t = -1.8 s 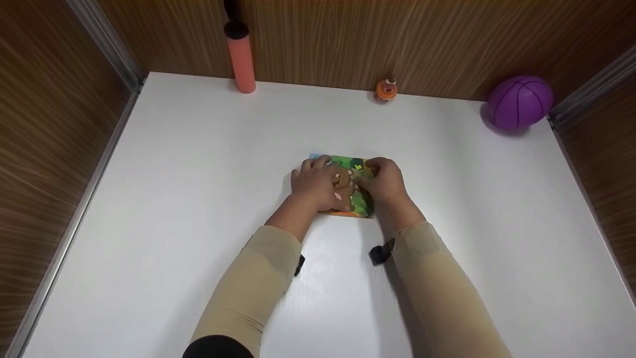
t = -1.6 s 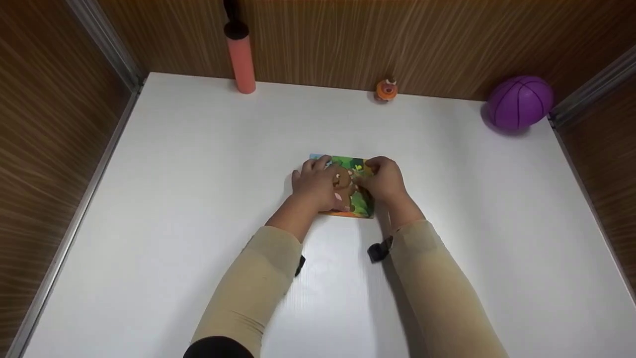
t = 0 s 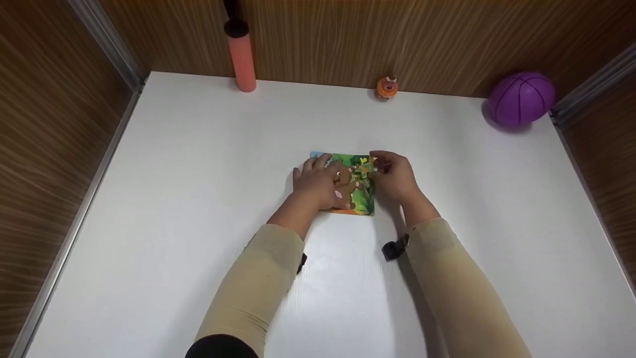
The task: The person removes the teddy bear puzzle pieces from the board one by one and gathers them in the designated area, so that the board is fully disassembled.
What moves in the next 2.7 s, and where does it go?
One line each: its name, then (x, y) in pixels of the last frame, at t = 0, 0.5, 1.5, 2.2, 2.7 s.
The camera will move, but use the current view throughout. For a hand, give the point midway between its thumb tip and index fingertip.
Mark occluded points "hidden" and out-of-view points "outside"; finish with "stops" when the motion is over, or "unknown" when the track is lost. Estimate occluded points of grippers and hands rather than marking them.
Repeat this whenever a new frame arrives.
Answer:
green corner puzzle piece with yellow butterfly: (366, 165) (385, 159) stops
right hand: (376, 162) (397, 156) (402, 155) (393, 156) (356, 167)

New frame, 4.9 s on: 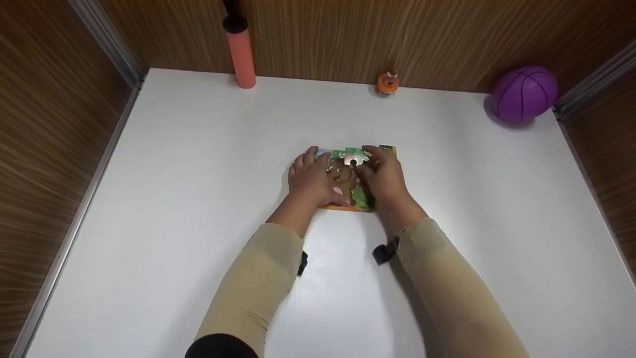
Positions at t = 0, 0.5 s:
green and brown puzzle piece with bear's head top: (354, 157) (393, 153)
right hand: (365, 155) (403, 150)

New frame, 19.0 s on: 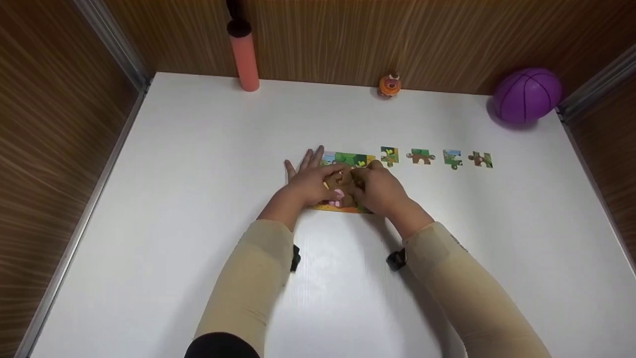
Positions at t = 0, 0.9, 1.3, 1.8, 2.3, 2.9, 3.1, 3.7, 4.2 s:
brown puzzle piece with bear's body: (341, 182) (342, 180) (343, 177) (359, 177) (385, 183) (391, 186) stops
right hand: (355, 179) (354, 179) (355, 176) (371, 176) (396, 181) (400, 184) (399, 184) (404, 183) (396, 178)

